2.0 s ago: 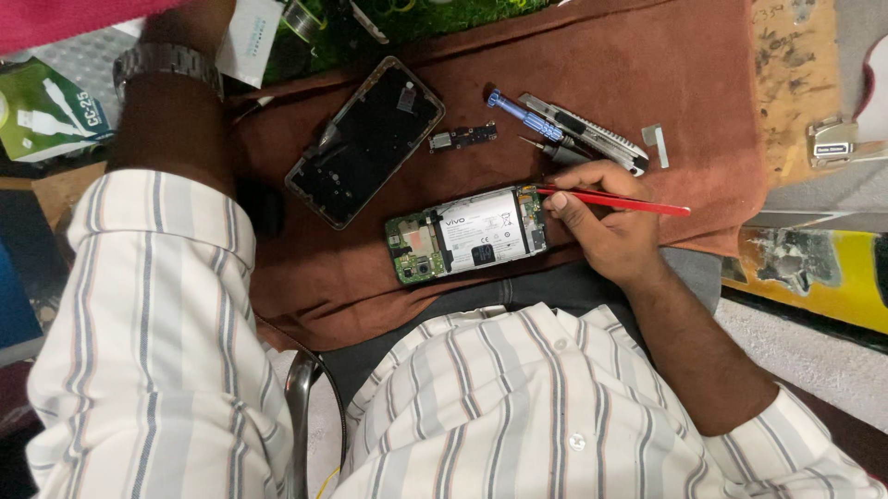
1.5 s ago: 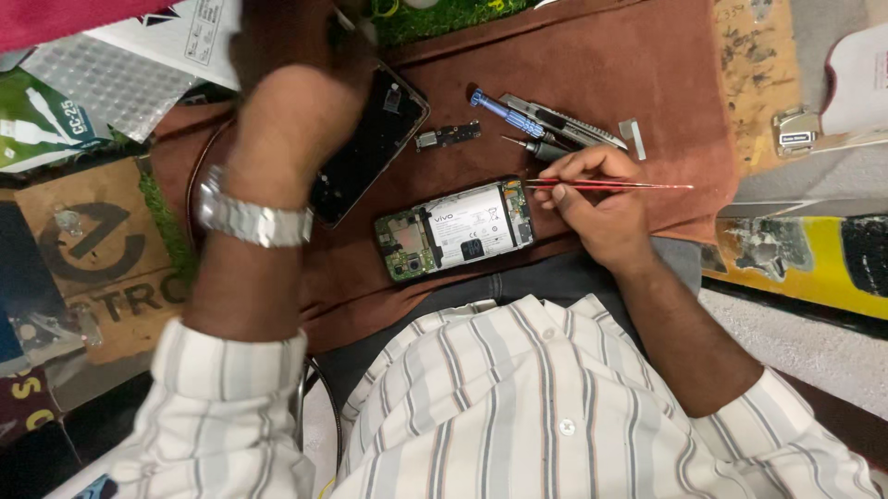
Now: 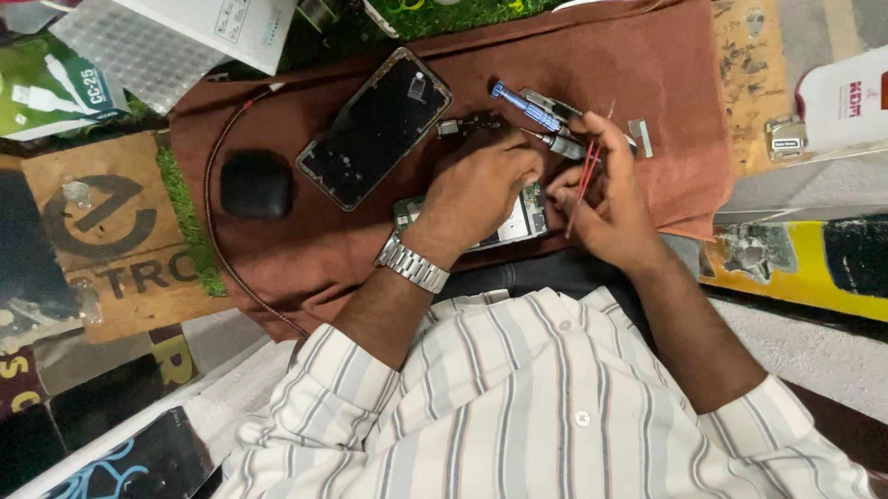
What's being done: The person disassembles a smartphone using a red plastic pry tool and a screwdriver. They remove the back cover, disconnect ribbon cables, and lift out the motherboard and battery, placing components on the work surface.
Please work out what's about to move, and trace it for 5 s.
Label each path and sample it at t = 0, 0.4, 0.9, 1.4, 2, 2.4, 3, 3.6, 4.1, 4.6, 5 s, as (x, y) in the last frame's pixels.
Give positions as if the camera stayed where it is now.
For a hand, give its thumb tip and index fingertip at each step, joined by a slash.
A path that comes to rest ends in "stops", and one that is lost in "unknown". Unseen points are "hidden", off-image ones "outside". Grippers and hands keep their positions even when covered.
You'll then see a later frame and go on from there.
red tweezers: (587, 176) (589, 166) (563, 184) (554, 180) (561, 185) (558, 183) (559, 185) (583, 172) (587, 169) stops
opened smartphone with white battery: (472, 222) (473, 221) (473, 222) (474, 220) (473, 221) (470, 218) (470, 218) (475, 211) (508, 174) (486, 189) (490, 202)
green motherboard with copper shield: (420, 232) (420, 232) (420, 232) (420, 232) (420, 232) (420, 232) (420, 232) (465, 233) (500, 233) (539, 193) (540, 198)
left hand: (534, 176)/(532, 175) (536, 169)/(535, 170) (537, 167)/(535, 168) (538, 165)/(539, 166) (542, 158)/(545, 155) (402, 114)/(409, 100) (426, 124)/(422, 92) (507, 240)/(518, 161) (529, 132)/(486, 84) (461, 182)/(455, 146) (454, 115)/(420, 114)
right hand: (564, 195)/(592, 123) (591, 188)/(585, 159) (572, 198)/(562, 179) (575, 197)/(555, 173) (581, 195)/(566, 178) (564, 192)/(558, 175) (565, 195)/(560, 179) (588, 192)/(584, 188) (594, 191)/(585, 186) (597, 185)/(591, 184) (585, 191)/(589, 182)

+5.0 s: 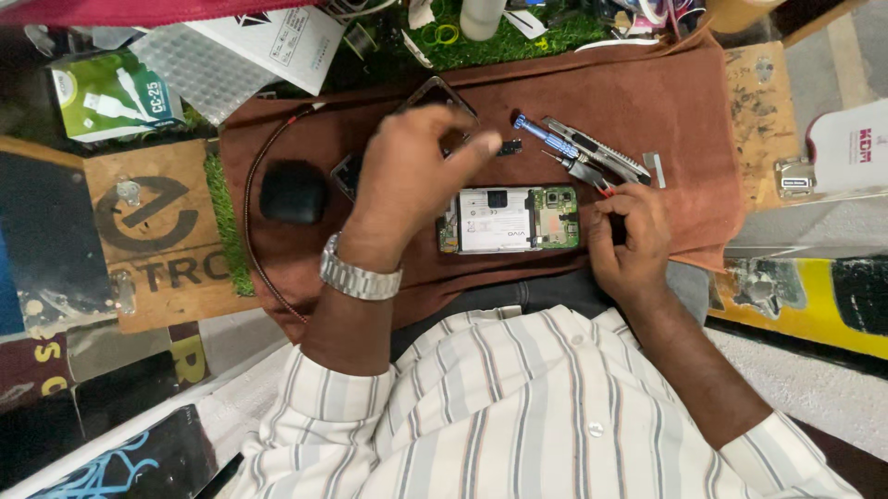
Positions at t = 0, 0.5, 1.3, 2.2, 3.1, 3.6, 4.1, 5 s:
red tweezers: (608, 193) (744, 142) (753, 77) (757, 80) (686, 205) (628, 237) (621, 226) (623, 229)
green motherboard with copper shield: (556, 219) (556, 219) (556, 219) (556, 219) (558, 222) (550, 202) (553, 209) (553, 209)
crimson mat: (139, 8) (139, 8) (201, 10) (284, 26) (205, 31) stops
left hand: (484, 138)/(451, 136) outside/(58, 70) (42, 38)/(81, 73) (52, 74)/(96, 82) (532, 259)/(563, 182) (516, 239)/(516, 173) (519, 218)/(529, 193) (532, 226)/(540, 217)
right hand: (602, 216)/(606, 208) (839, 10)/(810, 39) outside outside (635, 202)/(633, 181) (604, 214)/(600, 203) stops

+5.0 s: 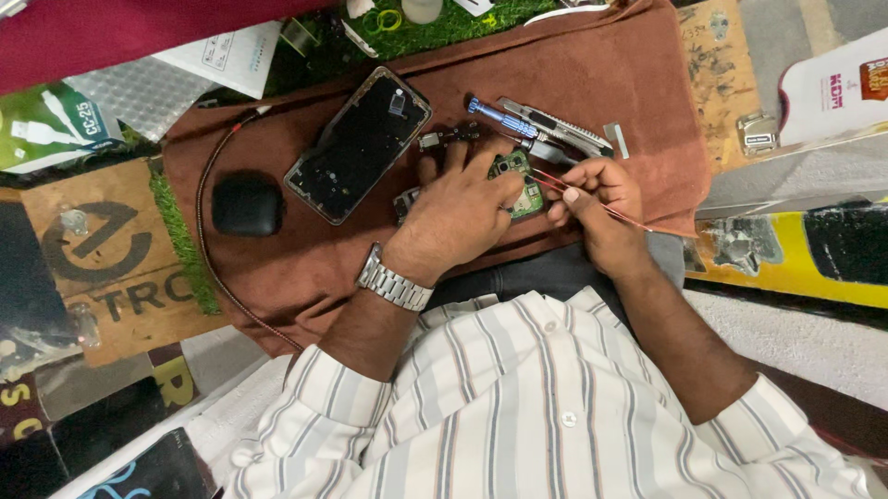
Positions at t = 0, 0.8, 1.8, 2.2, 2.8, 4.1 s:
red tweezers: (592, 201) (600, 194) (600, 194) (606, 233) (599, 230) (567, 270)
right hand: (569, 188)/(568, 178) (586, 180)/(581, 169) (586, 181)/(580, 169) (574, 223)/(574, 209) (566, 227)/(563, 217) (548, 254)/(544, 242)

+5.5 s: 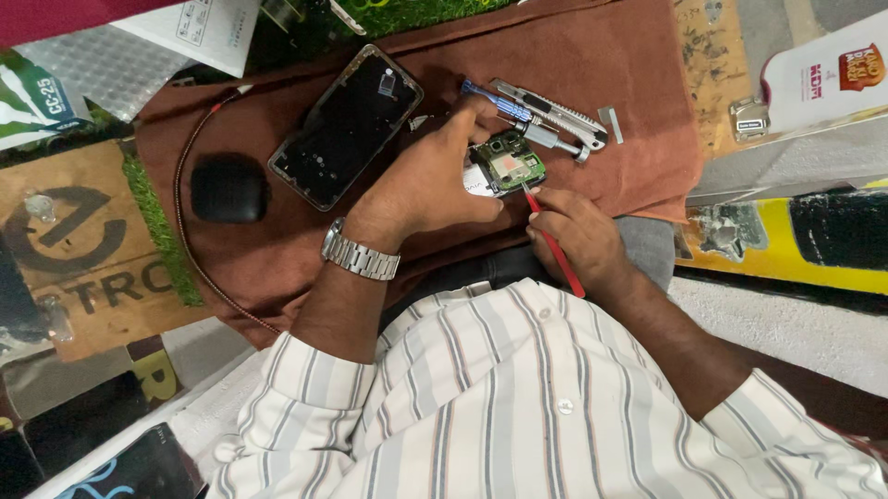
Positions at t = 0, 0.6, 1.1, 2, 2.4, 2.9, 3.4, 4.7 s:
red tweezers: (554, 244) (550, 243) (552, 244) (576, 232) (577, 227) stops
green motherboard with copper shield: (513, 162) (513, 162) (511, 161) (495, 132) (384, 60) (426, 93) (361, 113) (297, 170)
left hand: (494, 209)/(488, 110) (512, 223)/(505, 119) (508, 194)/(496, 125) (487, 137)/(473, 131) (379, 78)/(380, 61) (410, 101)/(408, 80) (335, 129)/(338, 68) (286, 104)/(285, 116)
right hand: (529, 230)/(534, 219) (527, 231)/(531, 219) (526, 232)/(533, 219) (554, 213)/(567, 200) (556, 208)/(570, 193) (558, 202)/(573, 187) (554, 202)/(570, 187) (551, 203)/(564, 186)

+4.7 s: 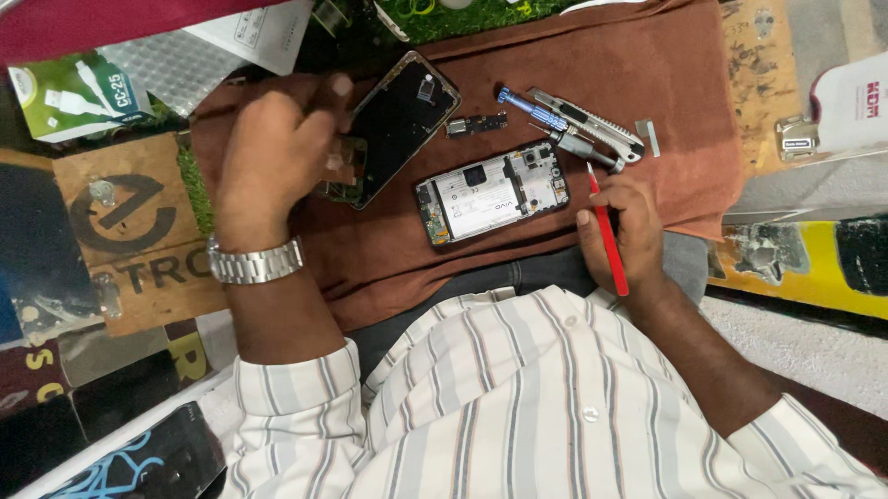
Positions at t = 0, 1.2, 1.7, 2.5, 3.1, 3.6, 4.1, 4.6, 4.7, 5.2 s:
red tweezers: (608, 231) (617, 226) (653, 177) (628, 172) (628, 180) (619, 164) (626, 171) (594, 194) (612, 165) (608, 147)
small black speaker module: (476, 125) (475, 123) (491, 111) stops
left hand: (334, 106)/(331, 118) (500, 234)/(550, 176) (525, 228)/(550, 190) (499, 233)/(530, 167) (515, 224)/(537, 176) (507, 200)/(533, 164) (505, 202)/(536, 166) stops
right hand: (584, 212)/(599, 196) (599, 212)/(617, 191) (622, 186)/(648, 162) (598, 183)/(619, 160) (598, 191)/(619, 172) (590, 182)/(605, 155) (597, 183)/(616, 163) (582, 195)/(585, 181) (588, 180)/(598, 157) (586, 166)/(600, 141)

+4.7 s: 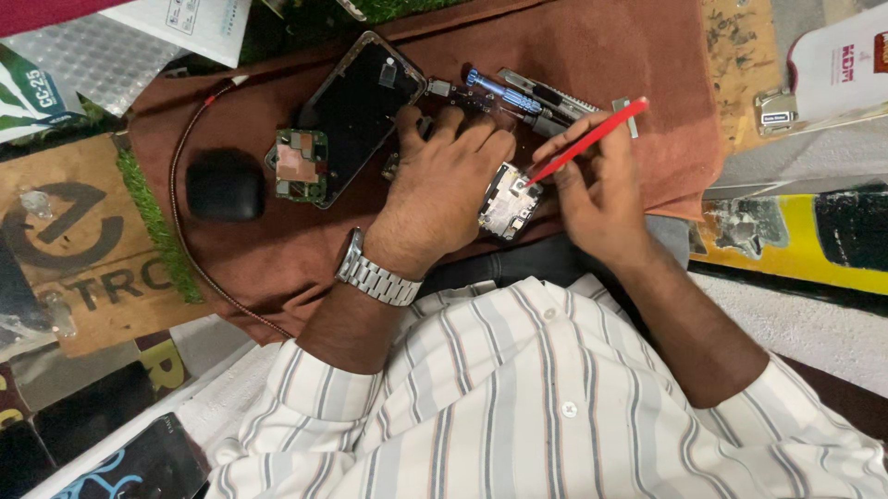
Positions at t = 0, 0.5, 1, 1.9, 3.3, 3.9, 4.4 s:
red tweezers: (586, 143) (582, 123) (571, 121) (601, 125) stops
tiny camera module: (519, 189) (519, 189) (519, 189) hidden (499, 177) (328, 53) (386, 69)
left hand: (478, 192)/(501, 150) (476, 192)/(504, 145) (491, 206)/(514, 179) (522, 182)/(511, 173) (513, 188)/(508, 185) (329, 67)/(311, 51) (378, 81)/(381, 60)
right hand: (561, 160)/(570, 135) (559, 144)/(573, 117) (554, 139)/(563, 111) (594, 131)/(602, 97) stops

